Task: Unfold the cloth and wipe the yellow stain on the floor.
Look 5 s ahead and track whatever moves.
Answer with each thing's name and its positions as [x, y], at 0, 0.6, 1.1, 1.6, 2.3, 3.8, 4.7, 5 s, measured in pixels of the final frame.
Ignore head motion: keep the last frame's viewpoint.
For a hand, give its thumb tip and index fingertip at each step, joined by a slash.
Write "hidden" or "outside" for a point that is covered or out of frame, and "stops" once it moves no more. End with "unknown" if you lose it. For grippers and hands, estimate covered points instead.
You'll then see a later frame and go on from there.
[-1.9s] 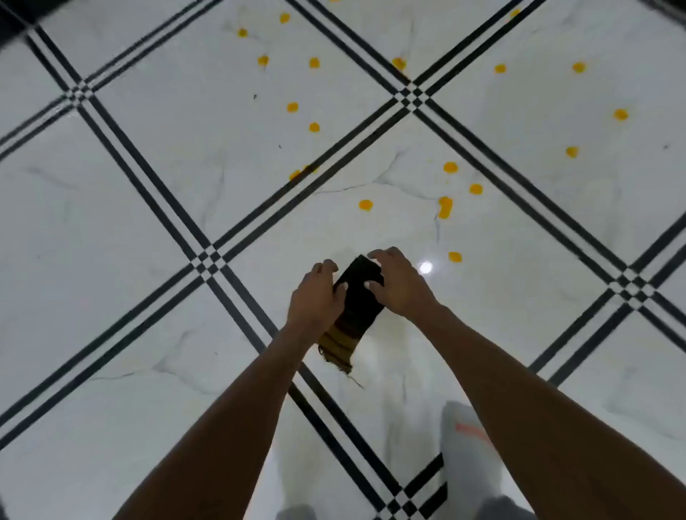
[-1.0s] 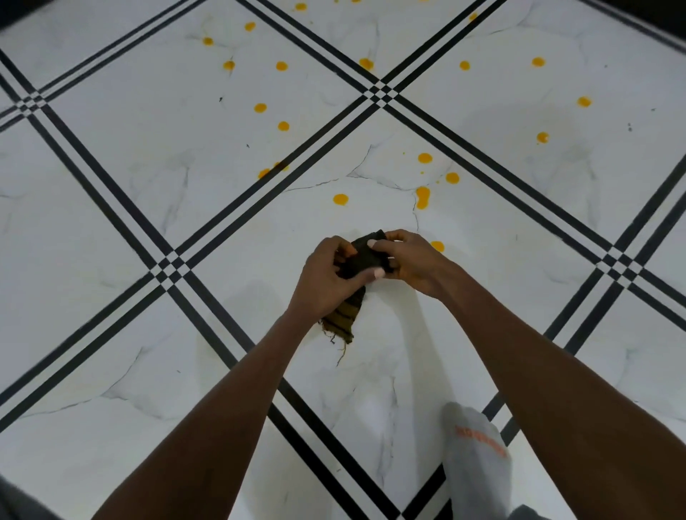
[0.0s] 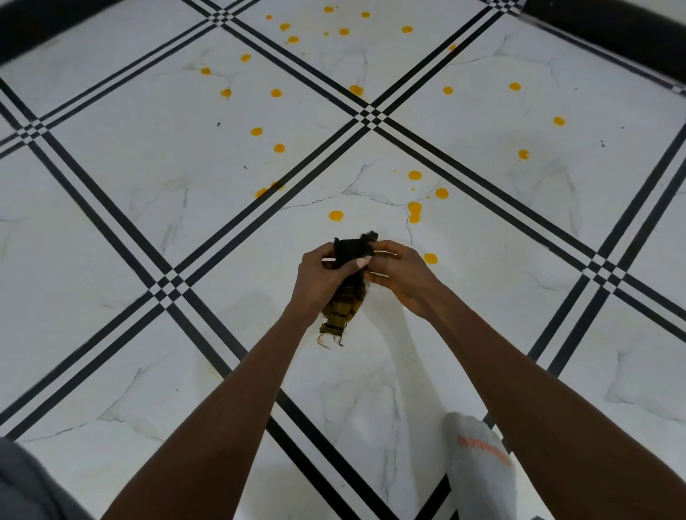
black and yellow plaid cloth: [348, 285] [368, 247] [406, 249] [419, 288] [405, 188] [328, 174] [394, 265] [407, 179]
left hand: [366, 256]/[352, 246] [335, 219]/[337, 219] [359, 275]/[372, 266] [304, 251]/[297, 241] [290, 237]/[276, 219] [256, 240]/[240, 219] stops
right hand: [366, 262]/[365, 249] [415, 230]/[411, 226] [466, 273]/[452, 275] [391, 288]/[396, 254] [383, 183]/[386, 159] [303, 172]/[299, 151] [374, 274]/[361, 244] [375, 174]/[380, 154]

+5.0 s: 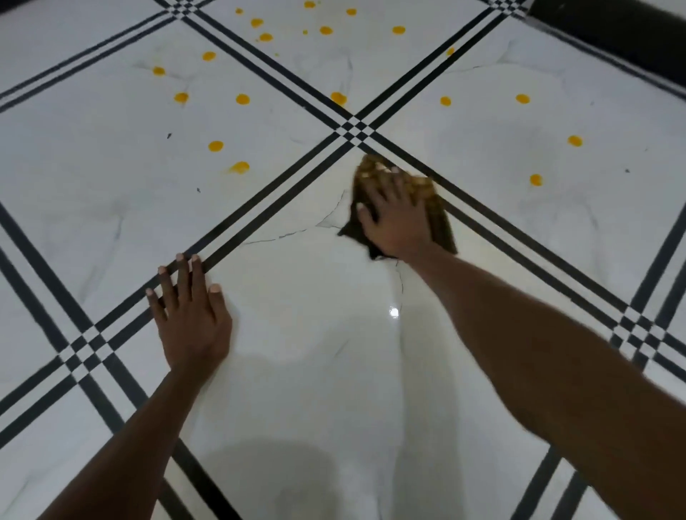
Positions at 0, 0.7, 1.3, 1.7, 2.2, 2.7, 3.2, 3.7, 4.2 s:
black and yellow plaid cloth: [398, 210] [400, 291] [429, 288] [425, 240] [453, 249] [471, 238] [492, 227] [530, 250] [535, 202]
left hand: [209, 288]/[189, 260] [321, 251]/[323, 220] [328, 250]/[325, 219] [362, 225]/[358, 195] [439, 210]/[429, 181] [458, 197]/[454, 193] [457, 233]/[463, 228] [409, 180]/[409, 166] [413, 176]/[407, 149]
right hand: [359, 204]/[365, 178] [365, 293]/[357, 255] [400, 290]/[391, 253] [398, 232]/[401, 202] [473, 215]/[471, 194] [516, 199]/[517, 195] [520, 269]/[527, 266] [508, 240]/[518, 209] [518, 196]/[517, 168]

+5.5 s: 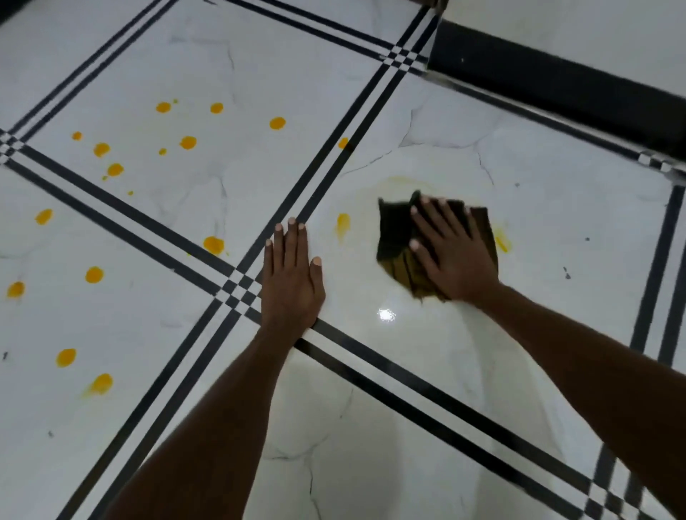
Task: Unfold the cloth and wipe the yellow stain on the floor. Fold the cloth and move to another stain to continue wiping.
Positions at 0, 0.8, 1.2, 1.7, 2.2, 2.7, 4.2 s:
black and yellow plaid cloth: [435, 244] [403, 257] [413, 245] [415, 183] [418, 189] [407, 208] [384, 222]
left hand: [313, 259]/[296, 228] [307, 259]/[292, 227] [313, 259]/[297, 227] [315, 258]/[298, 226] [312, 257]/[298, 225] [310, 259]/[297, 226] [365, 172]/[355, 169]
right hand: [415, 242]/[416, 206] [386, 258]/[376, 223] [391, 243]/[389, 210] [385, 181]/[392, 152] [389, 184]/[398, 157] [382, 205]/[391, 176] [425, 210]/[424, 202]

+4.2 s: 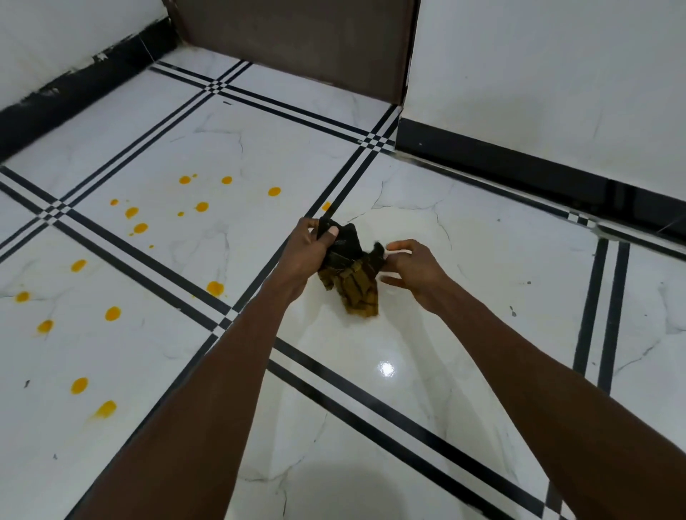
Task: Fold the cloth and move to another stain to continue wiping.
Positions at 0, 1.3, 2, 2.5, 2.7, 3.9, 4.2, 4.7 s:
black and yellow plaid cloth: [352, 267] [348, 234] [339, 227] [344, 232] [343, 224] [14, 99] hidden hidden
left hand: [334, 229]/[328, 227] [303, 217]/[330, 236] [296, 191]/[287, 204] [308, 220]/[299, 201] [308, 231]/[300, 209] outside unknown
right hand: [384, 258]/[385, 251] [352, 200]/[342, 189] [359, 216]/[371, 186] [385, 215]/[379, 205] [384, 206]/[384, 206] outside unknown

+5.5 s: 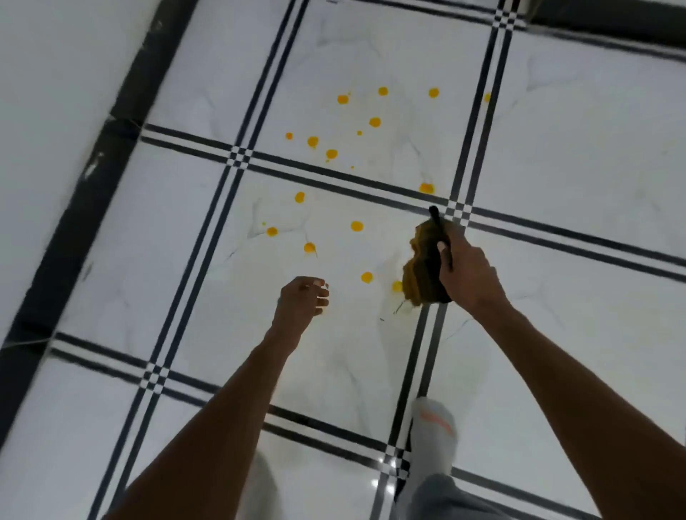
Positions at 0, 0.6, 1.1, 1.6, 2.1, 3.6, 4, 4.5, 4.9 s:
black and yellow plaid cloth: [428, 263] [386, 291] [361, 259] [316, 253] [288, 250] [375, 284] [370, 269] [415, 228] [378, 233]
left hand: [315, 289]/[324, 289] [303, 273]/[308, 269] [265, 258]/[255, 244] [247, 241]/[240, 222] [235, 241]/[230, 221] [279, 245]/[276, 222] [279, 244]/[277, 222] [291, 238]/[288, 214] [286, 218]/[281, 194]
right hand: [445, 246]/[442, 218] [371, 285]/[378, 269] [337, 261]/[346, 236] [297, 260]/[297, 234] [269, 261]/[261, 238] [352, 291]/[350, 265] [350, 276]/[347, 250] [393, 227]/[400, 202] [361, 237]/[358, 213]

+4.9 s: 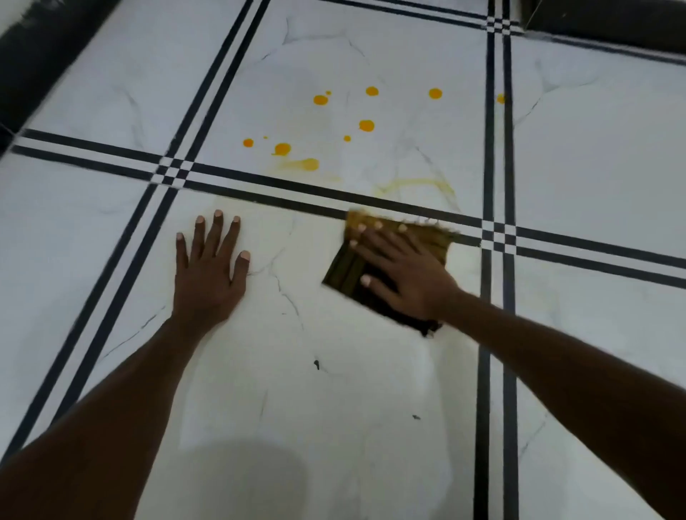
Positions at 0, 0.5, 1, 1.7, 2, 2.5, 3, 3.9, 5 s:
black and yellow plaid cloth: [390, 269] [408, 254] [397, 219] [312, 254] [319, 269] [346, 194] [358, 202] [355, 174] [301, 125]
left hand: [241, 254]/[231, 218] [238, 255]/[228, 219] [239, 254]/[229, 218] [242, 230]/[236, 211] [305, 237]/[279, 221] [304, 168]/[302, 150] [282, 223]/[292, 215] [234, 155]/[218, 138] [221, 142]/[212, 122]
right hand: [365, 277]/[355, 240] [381, 257]/[375, 222] [368, 222]/[367, 190] [281, 266]/[274, 238] [342, 247]/[336, 218] [391, 178]/[391, 176] [390, 219]/[390, 220] [340, 187]/[346, 151] [277, 120]/[281, 95]

